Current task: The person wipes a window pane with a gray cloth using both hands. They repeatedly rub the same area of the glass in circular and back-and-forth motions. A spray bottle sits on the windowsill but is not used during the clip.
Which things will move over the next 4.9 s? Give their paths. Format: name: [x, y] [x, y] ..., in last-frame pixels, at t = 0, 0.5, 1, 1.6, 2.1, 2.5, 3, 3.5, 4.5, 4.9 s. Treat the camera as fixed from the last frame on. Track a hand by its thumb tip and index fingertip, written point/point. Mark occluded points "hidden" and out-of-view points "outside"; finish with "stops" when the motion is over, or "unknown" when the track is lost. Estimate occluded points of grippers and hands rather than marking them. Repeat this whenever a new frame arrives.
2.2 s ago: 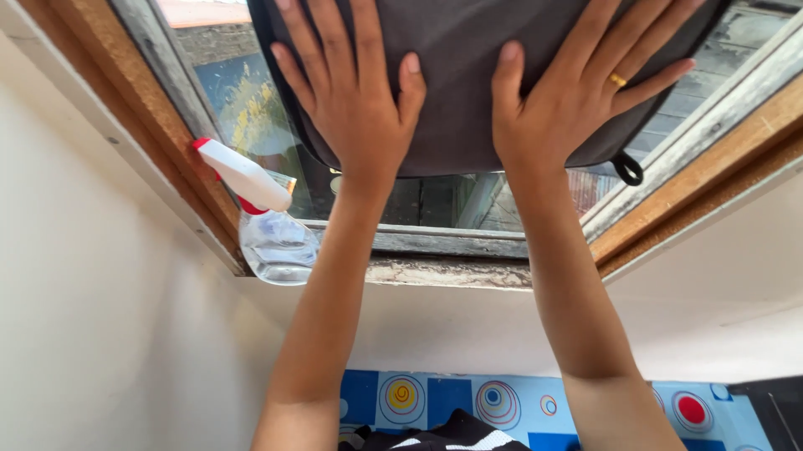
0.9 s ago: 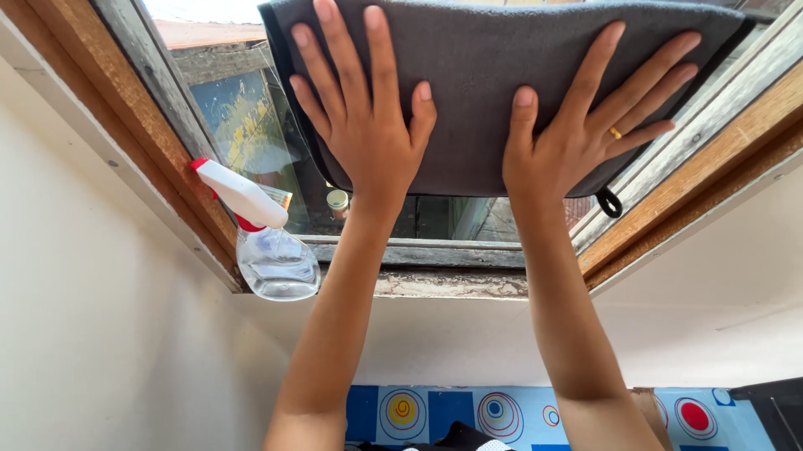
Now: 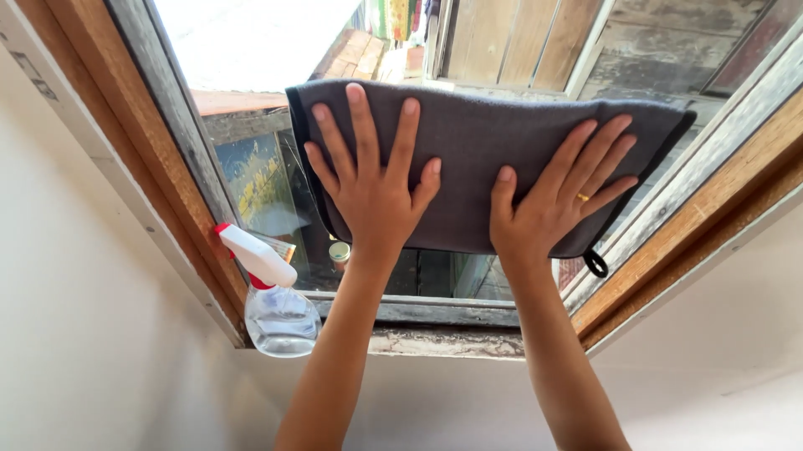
gray cleaning cloth: [467, 173] [462, 182] [460, 193] [458, 193] [456, 192] [453, 209] [455, 233] [455, 236] [457, 248] [443, 274]
left hand: [438, 156]/[410, 102] [432, 167]/[403, 116] [433, 177]/[404, 129] [428, 177]/[400, 126] [427, 177]/[398, 128] [421, 198]/[395, 151] [426, 220]/[403, 177] [426, 223]/[405, 180] [430, 237]/[411, 192] [416, 263]/[400, 225]
right hand: [510, 166]/[590, 126] [488, 175]/[574, 131] [488, 183]/[554, 141] [486, 182]/[552, 139] [481, 182]/[551, 139] [478, 201]/[538, 162] [482, 223]/[538, 191] [480, 231]/[534, 198] [476, 243]/[535, 200] [461, 269]/[508, 236]

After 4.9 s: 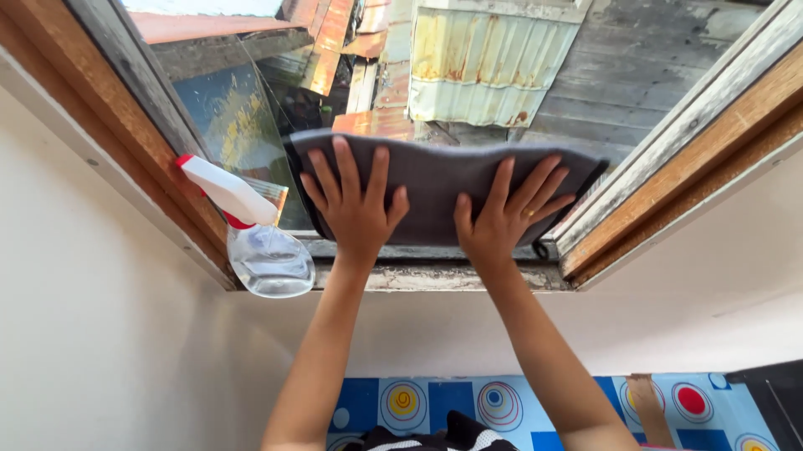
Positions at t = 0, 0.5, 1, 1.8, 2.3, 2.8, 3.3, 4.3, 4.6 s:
gray cleaning cloth: [435, 198] [423, 219] [416, 224] [454, 212] [455, 222] [437, 241] [424, 237] [434, 239] [428, 235]
left hand: [406, 188]/[386, 144] [398, 207]/[385, 170] [391, 214]/[375, 178] [420, 211]/[406, 181] [420, 226]/[410, 195] [410, 228]/[410, 198] [393, 222]/[363, 196] [422, 217]/[377, 184] [400, 211]/[335, 185]
right hand: [456, 193]/[508, 153] [439, 219]/[479, 186] [437, 223]/[476, 189] [523, 186]/[587, 167] [505, 204]/[570, 177] [470, 232]/[502, 201] [445, 237]/[464, 207] [457, 239]/[493, 210] [462, 223]/[517, 197]

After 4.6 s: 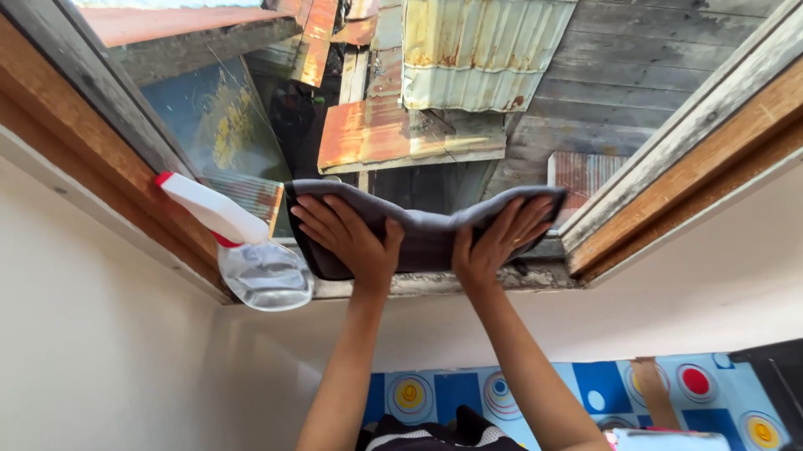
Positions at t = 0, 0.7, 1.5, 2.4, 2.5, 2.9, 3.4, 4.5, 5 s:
gray cleaning cloth: [427, 241] [411, 235] [434, 228] [430, 229] [444, 226] [417, 234] [442, 236] [425, 246] [418, 242]
left hand: [397, 217]/[326, 192] [377, 225]/[328, 196] [401, 208]/[353, 174] [414, 198]/[379, 158] [434, 216]/[425, 182] [388, 204]/[346, 167] [401, 223]/[368, 193] [395, 227]/[357, 199] [393, 226]/[354, 197]
right hand: [462, 226]/[520, 197] [450, 200]/[512, 158] [452, 216]/[501, 173] [442, 249]/[486, 205] [441, 245]/[487, 204] [448, 238]/[485, 206] [509, 214]/[569, 197] [443, 243]/[471, 213] [428, 250]/[442, 214]

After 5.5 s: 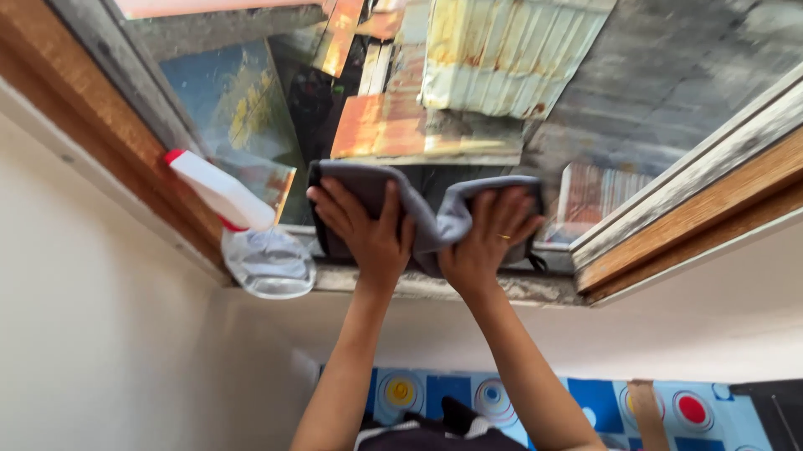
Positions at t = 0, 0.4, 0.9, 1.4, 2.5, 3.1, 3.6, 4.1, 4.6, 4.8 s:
gray cleaning cloth: [429, 225] [441, 234] [438, 250] [435, 252] [433, 252] [427, 249] [428, 248] [450, 240] [454, 234] [466, 220]
left hand: [416, 215]/[393, 178] [410, 207]/[373, 169] [411, 227]/[378, 193] [414, 230]/[371, 195] [405, 226]/[364, 191] [398, 220]/[350, 183] [403, 217]/[363, 178] [416, 214]/[374, 178] [416, 203]/[360, 166] [427, 193]/[364, 157]
right hand: [442, 225]/[488, 190] [481, 234]/[541, 214] [474, 240]/[527, 217] [459, 246]/[509, 219] [455, 247]/[502, 221] [453, 246]/[501, 221] [458, 247]/[501, 222] [495, 239]/[551, 214] [485, 228]/[537, 198] [506, 204]/[589, 177]

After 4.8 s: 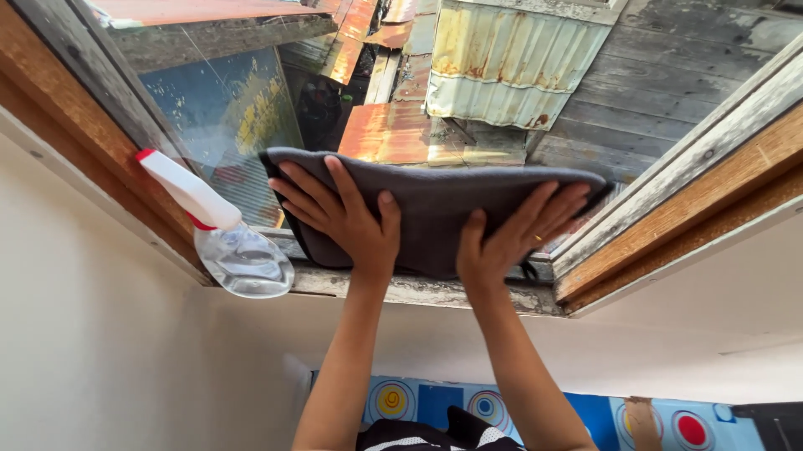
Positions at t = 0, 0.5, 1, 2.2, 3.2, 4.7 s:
gray cleaning cloth: [432, 220] [450, 224] [443, 220] [422, 217] [421, 227] [416, 232]
left hand: [392, 192]/[329, 155] [414, 198]/[354, 157] [408, 200]/[353, 160] [406, 194]/[360, 151] [408, 202]/[365, 156] [407, 215]/[374, 170]
right hand: [476, 206]/[555, 181] [496, 199]/[585, 175] [491, 207]/[580, 188] [456, 189]/[514, 150] [462, 214]/[519, 173] [440, 241]/[474, 211]

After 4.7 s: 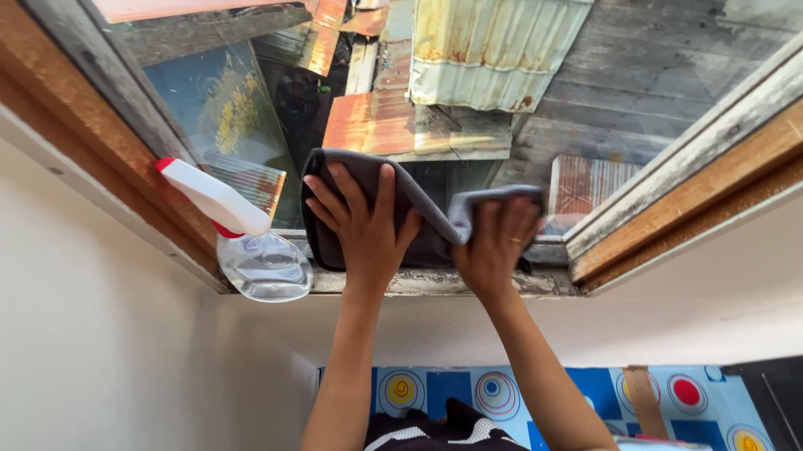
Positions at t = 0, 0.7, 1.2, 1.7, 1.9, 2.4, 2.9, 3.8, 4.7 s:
gray cleaning cloth: [432, 223] [428, 229] [426, 222] [412, 207] [423, 224] [426, 234] [424, 234] [450, 210] [474, 196]
left hand: [422, 207]/[388, 164] [409, 207]/[387, 168] [412, 207]/[385, 165] [449, 180]/[409, 133] [435, 207]/[442, 171] [424, 219]/[429, 183] [423, 211]/[418, 176] [431, 187]/[379, 145] [446, 176]/[390, 129]
right hand: [453, 231]/[487, 199] [466, 195]/[495, 148] [472, 191]/[484, 138] [435, 242]/[461, 212] [442, 237]/[487, 208] [442, 239]/[481, 210] [447, 238]/[482, 212] [504, 186]/[539, 139] [547, 164]/[592, 106]

